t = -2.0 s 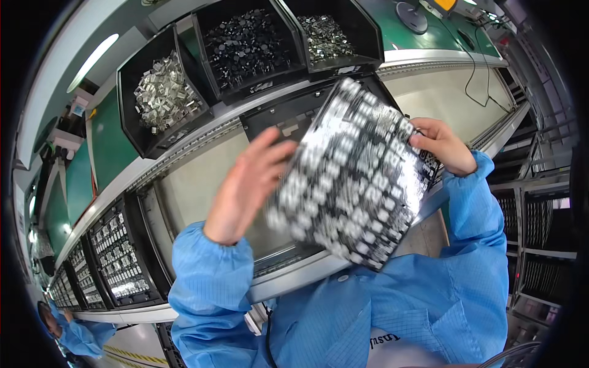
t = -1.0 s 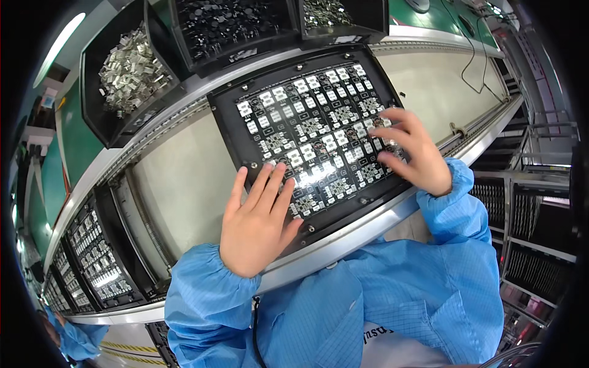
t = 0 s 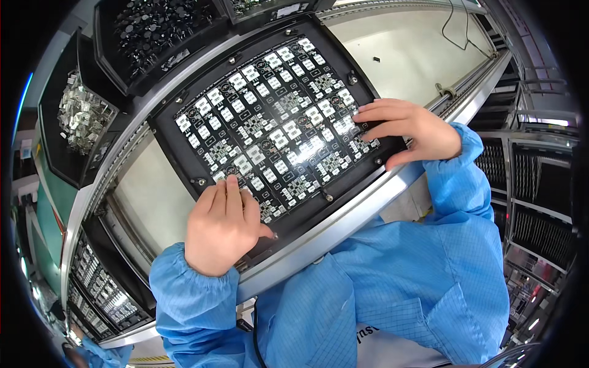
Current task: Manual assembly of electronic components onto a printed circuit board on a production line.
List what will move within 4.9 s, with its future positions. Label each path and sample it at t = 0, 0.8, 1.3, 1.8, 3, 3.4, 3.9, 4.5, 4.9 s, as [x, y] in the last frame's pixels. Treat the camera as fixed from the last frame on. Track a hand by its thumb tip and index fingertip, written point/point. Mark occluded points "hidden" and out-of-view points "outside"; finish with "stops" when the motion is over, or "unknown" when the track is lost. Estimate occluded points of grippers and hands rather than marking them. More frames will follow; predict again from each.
black and white printed circuit board panel: [271, 124] [283, 138] stops
small round black component: hidden hidden hidden hidden hidden hidden [165, 69] [216, 100] [227, 98]
left hand: [258, 233]/[242, 189] [194, 124]/[192, 100] [197, 121]/[192, 102] [189, 165]/[163, 129] [167, 49]/[167, 25] [169, 49]/[174, 37] [176, 71]/[177, 54] [221, 104]/[219, 90] [229, 103]/[229, 88]
right hand: [390, 171]/[371, 138] [306, 82]/[288, 68] [249, 64]/[255, 57] [309, 35]/[314, 28] outside outside outside [255, 84]/[245, 83] [259, 92]/[243, 89]

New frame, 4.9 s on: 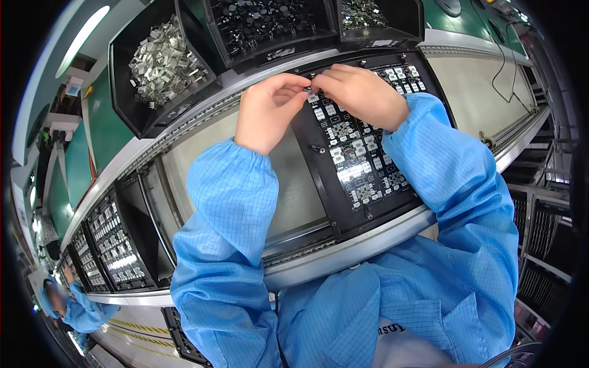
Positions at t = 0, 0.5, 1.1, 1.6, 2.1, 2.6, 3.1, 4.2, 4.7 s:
left hand: [303, 97]/[307, 84] [310, 92]/[315, 82] [303, 90]/[311, 85] [302, 94]/[307, 92] [166, 60]/[196, 34] [187, 107]/[205, 76] [167, 138]/[181, 101] [200, 184]/[193, 145] [217, 176]/[206, 144]
right hand: [329, 96]/[318, 89] [385, 8]/outside [373, 1]/outside [371, 2]/outside unknown

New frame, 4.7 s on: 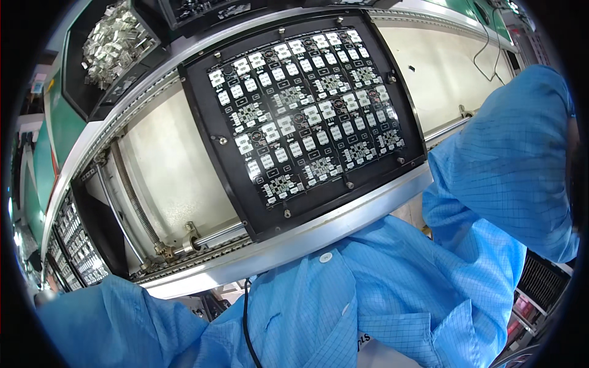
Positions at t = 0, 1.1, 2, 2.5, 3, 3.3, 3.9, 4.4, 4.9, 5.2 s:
black and white printed circuit board panel: [304, 110] [304, 110] [313, 95] stops
black board carrier tray: [304, 116] [304, 116] [309, 98] stops
left hand: [96, 231]/[89, 193] [85, 227]/[65, 195] [249, 160]/[220, 100] [194, 4]/outside outside outside [258, 128]/[270, 115] [257, 124]/[279, 107] [266, 127]/[287, 107] [263, 134]/[289, 116]
right hand: [479, 23]/[468, 7] outside outside outside [295, 126]/[292, 119] [292, 127]/[291, 122] outside outside outside outside

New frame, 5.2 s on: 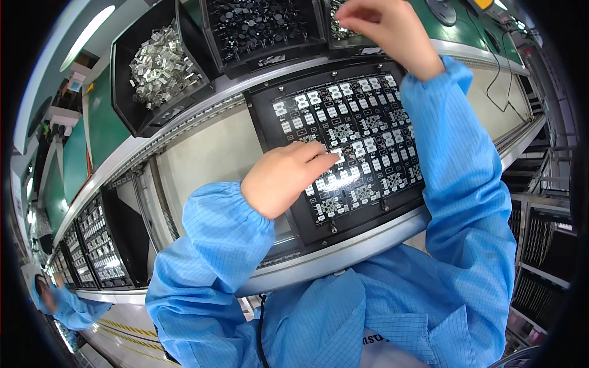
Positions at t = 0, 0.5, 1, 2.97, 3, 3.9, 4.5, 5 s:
left hand: [307, 172]/[330, 158] [266, 33]/[274, 22] [263, 38]/[272, 33] [310, 94]/[317, 89] [310, 94]/[316, 89] [317, 36]/[325, 29] [291, 25]/[289, 28] [327, 38]/[327, 33]
right hand: [345, 25]/[341, 19] [329, 95]/[322, 88] [331, 96]/[323, 87] [383, 25]/[380, 20] [384, 25]/[380, 21] [389, 64]/[386, 56] [348, 157]/[340, 150] [388, 29]/[381, 19]

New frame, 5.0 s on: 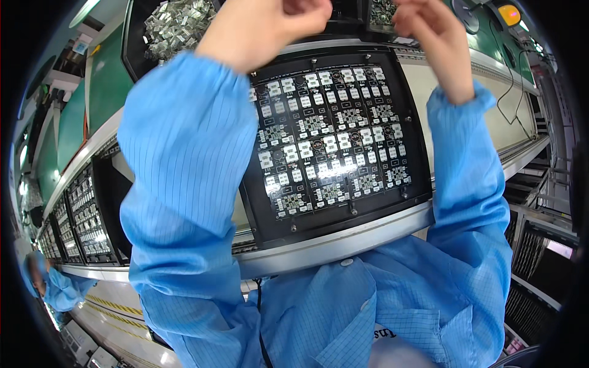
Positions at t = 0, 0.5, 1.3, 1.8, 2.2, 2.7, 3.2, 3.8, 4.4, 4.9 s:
left hand: [318, 24]/[320, 18] [300, 156]/[314, 148] [301, 155]/[306, 143] [300, 156]/[305, 145] [296, 159]/[308, 148] [305, 128]/[320, 108] [310, 10]/[305, 12] [323, 12]/[324, 9] [313, 70]/[318, 62] [308, 74]/[316, 68]
right hand: [396, 19]/[389, 7] [370, 20]/[366, 15] [391, 12]/[389, 8] [394, 10]/[391, 6] [398, 10]/[395, 5] [357, 54]/[348, 48] [329, 78]/[321, 72] [393, 7]/[388, 0] [393, 16]/[392, 16] [404, 7]/[401, 5]

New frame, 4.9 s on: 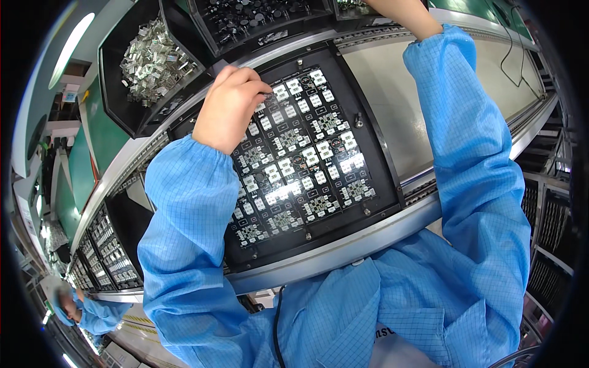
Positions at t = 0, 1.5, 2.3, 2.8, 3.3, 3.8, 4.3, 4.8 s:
small round black component: hidden hidden [249, 149] [251, 146] [260, 155] [276, 161] [280, 161] [282, 162]
left hand: [260, 97]/[267, 89] [261, 19]/[260, 19] [249, 157]/[245, 136] [245, 157]/[249, 139] [254, 162]/[259, 146] [269, 168]/[273, 156] [271, 168]/[278, 157] [257, 171]/[278, 138]
right hand: outside [302, 164]/[293, 159] [296, 162]/[283, 158] [293, 163]/[281, 157] [293, 160]/[282, 147] [361, 8]/outside outside [391, 9]/[380, 3]

